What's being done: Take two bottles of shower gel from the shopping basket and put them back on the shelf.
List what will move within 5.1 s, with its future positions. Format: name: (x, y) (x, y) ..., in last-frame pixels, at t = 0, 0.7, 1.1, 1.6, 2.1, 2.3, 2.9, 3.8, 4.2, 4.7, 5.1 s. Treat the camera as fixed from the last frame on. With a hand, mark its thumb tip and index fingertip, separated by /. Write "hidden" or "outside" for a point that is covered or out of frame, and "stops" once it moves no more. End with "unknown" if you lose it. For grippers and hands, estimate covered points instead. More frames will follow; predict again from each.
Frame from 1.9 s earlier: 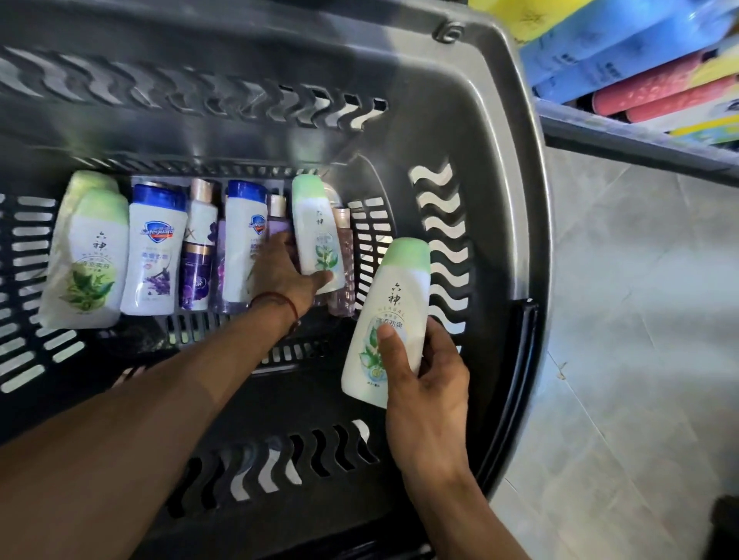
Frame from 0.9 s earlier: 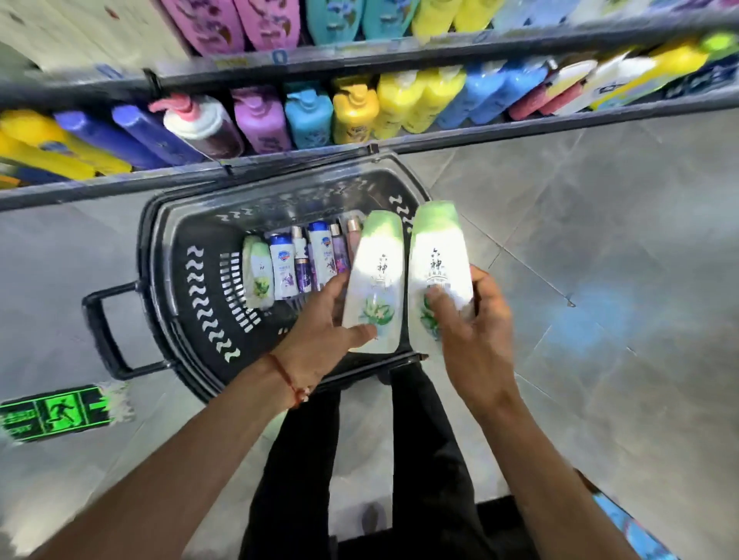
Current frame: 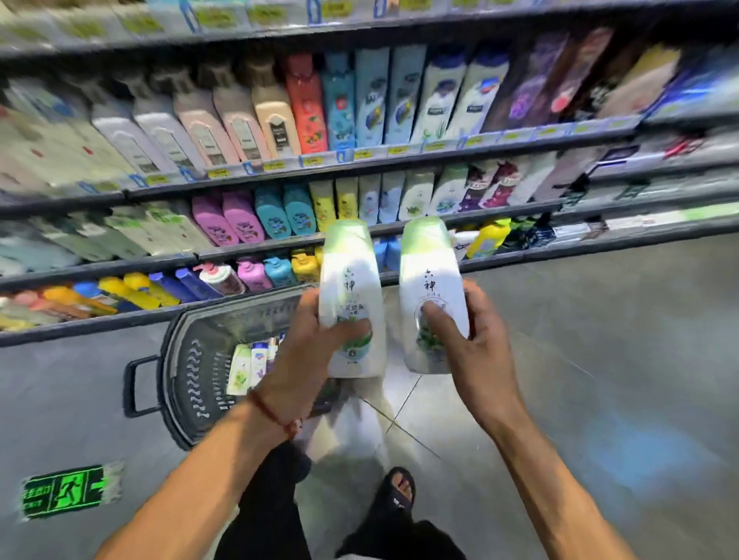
white herbal shower gel bottle with green cap: (432, 296) outside hidden hidden hidden hidden hidden hidden hidden hidden hidden
white herbal shower gel bottle with green cap: (352, 300) outside outside hidden hidden hidden hidden hidden hidden hidden hidden
left hand: (373, 329)/(355, 294) outside outside unknown
right hand: (436, 305)/(438, 282) outside unknown

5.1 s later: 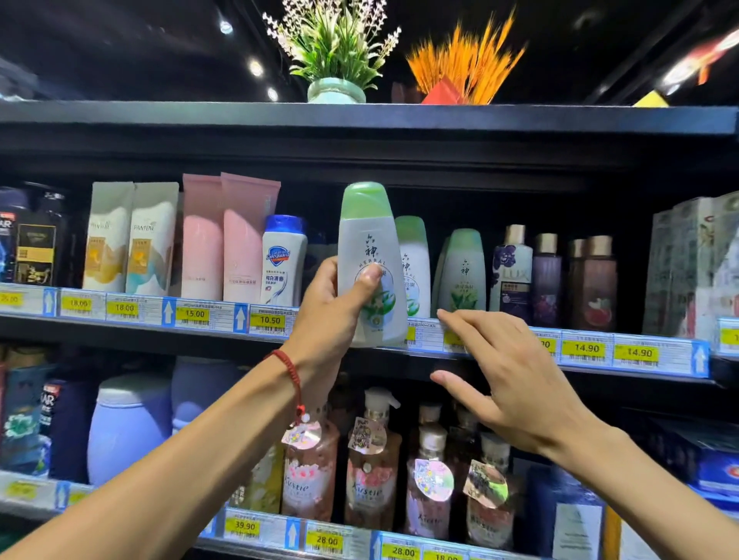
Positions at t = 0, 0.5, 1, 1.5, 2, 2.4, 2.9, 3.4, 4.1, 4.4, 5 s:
white herbal shower gel bottle with green cap: (372, 264) (402, 240) (403, 260) (397, 266) (394, 266) (394, 266) hidden hidden hidden hidden hidden
left hand: (377, 270)/(376, 261) (408, 251)/(403, 240) (409, 273)/(397, 265) (401, 286)/(374, 272) (369, 327)/(359, 290) (305, 462)/(310, 396) outside unknown
right hand: (439, 369)/(446, 313) (439, 377)/(450, 315) (439, 376)/(451, 316) (438, 375)/(453, 314) (429, 373)/(450, 312) (367, 471)/(393, 403) outside outside unknown

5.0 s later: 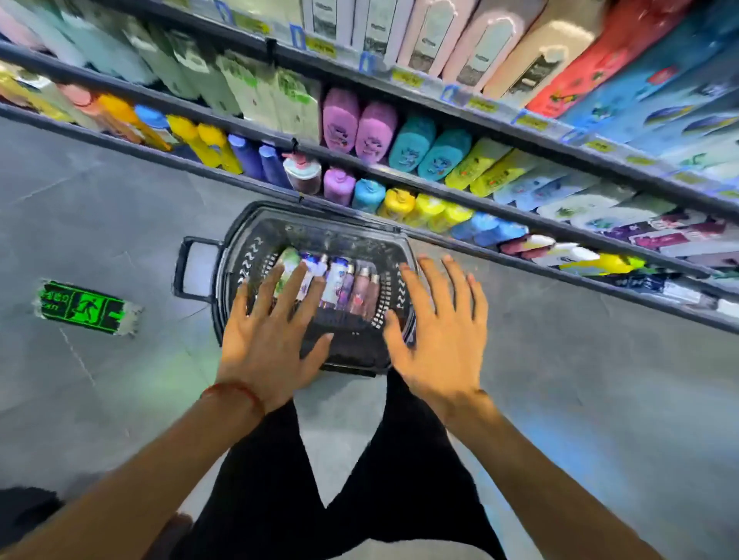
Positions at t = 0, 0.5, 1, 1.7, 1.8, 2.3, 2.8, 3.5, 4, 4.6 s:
white Safeguard bottle with blue cap: (335, 281) (335, 281) (335, 281) (328, 281) (327, 283) (343, 282) (345, 288) (355, 304) (434, 365) outside
white Safeguard bottle with blue cap: (309, 275) (309, 275) (309, 275) (309, 275) (309, 275) (306, 273) (306, 275) (319, 294) (345, 313) (427, 394)
left hand: (323, 334)/(310, 279) (306, 318)/(302, 282) (311, 297)/(309, 271) (295, 290)/(293, 267) (296, 289)/(292, 268) (309, 290)/(295, 276) (310, 290)/(294, 282) (327, 319)/(316, 303) (358, 360)/(353, 326) (442, 468)/(445, 401)
right hand: (395, 308)/(413, 264) (352, 314)/(369, 287) (342, 292)/(353, 277) (322, 287)/(335, 290) (323, 291)/(334, 291) (341, 294)/(359, 286) (342, 305)/(358, 294) (346, 316)/(363, 308) (398, 362)/(422, 343) (502, 519)/(547, 460)

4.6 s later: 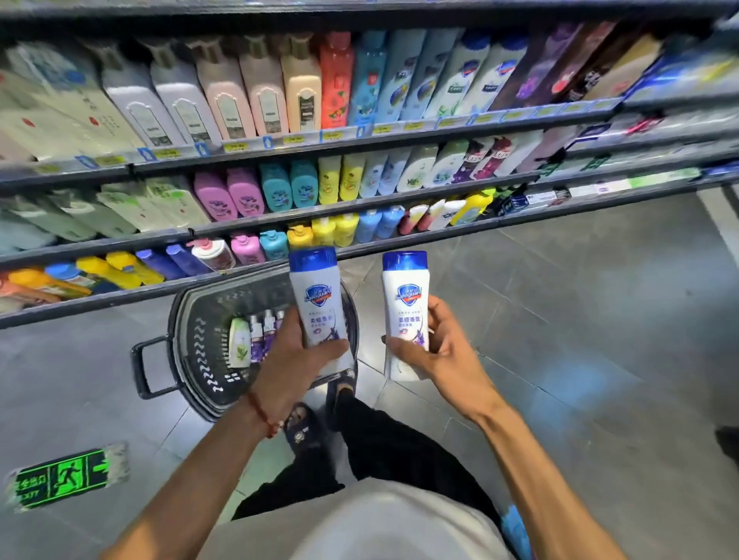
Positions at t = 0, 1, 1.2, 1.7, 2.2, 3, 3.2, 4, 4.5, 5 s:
white Safeguard bottle with blue cap: (406, 314) outside outside outside hidden hidden hidden hidden hidden hidden
white Safeguard bottle with blue cap: (320, 309) outside outside outside hidden hidden hidden hidden hidden hidden
left hand: (350, 345)/(332, 307) outside outside outside unknown
right hand: (392, 349)/(404, 304) outside outside outside unknown

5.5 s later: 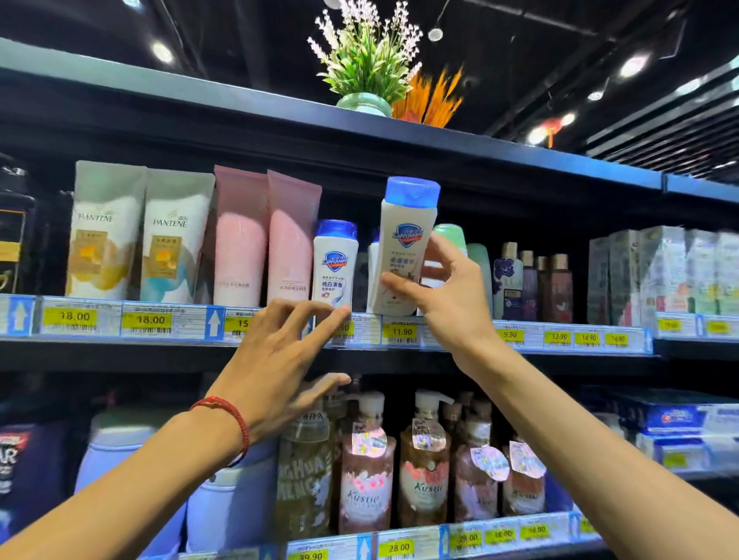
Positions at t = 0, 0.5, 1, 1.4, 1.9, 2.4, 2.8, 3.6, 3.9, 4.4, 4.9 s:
white Safeguard bottle with blue cap: (402, 247) (397, 252) (386, 268) (388, 269) (383, 273) (383, 273) (383, 273) hidden hidden hidden hidden
left hand: (345, 372)/(339, 306) (347, 372)/(339, 307) (347, 370)/(339, 306) (345, 372)/(337, 307) (345, 372)/(337, 306) (349, 472)/(341, 397) outside unknown
right hand: (383, 276)/(404, 235) (379, 276)/(398, 247) (372, 300)/(398, 263) (375, 300)/(399, 276) (386, 296)/(409, 268) (430, 480)/(432, 407) outside unknown

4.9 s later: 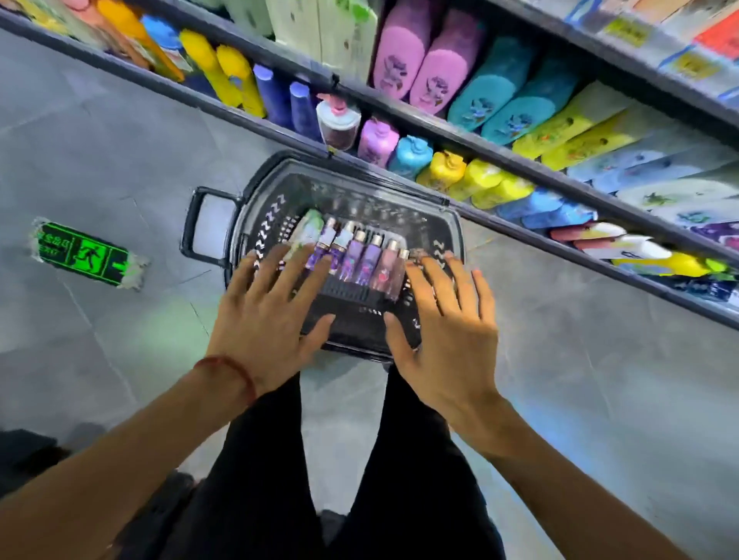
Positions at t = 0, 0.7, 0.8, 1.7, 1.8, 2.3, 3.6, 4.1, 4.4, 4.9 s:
pale green shower gel bottle with leaf label: (307, 236) (307, 236) (307, 236) (306, 242) (306, 242) (308, 248) (367, 259) (362, 252) (361, 255) (358, 258)
left hand: (325, 314)/(316, 257) (316, 267)/(314, 236) (315, 263)/(313, 235) (265, 261)/(262, 234) (263, 262)/(261, 235) (266, 267)/(263, 239) (317, 263)/(310, 243) (319, 248)/(297, 232) (322, 253)/(299, 238) (313, 262)/(299, 239)
right hand: (396, 309)/(418, 264) (355, 267)/(371, 245) (348, 264)/(362, 244) (296, 241)/(315, 240) (300, 245)/(316, 241) (305, 253)/(321, 249) (364, 256)/(368, 247) (353, 252)/(364, 243) (352, 254)/(363, 246) (351, 258)/(361, 250)

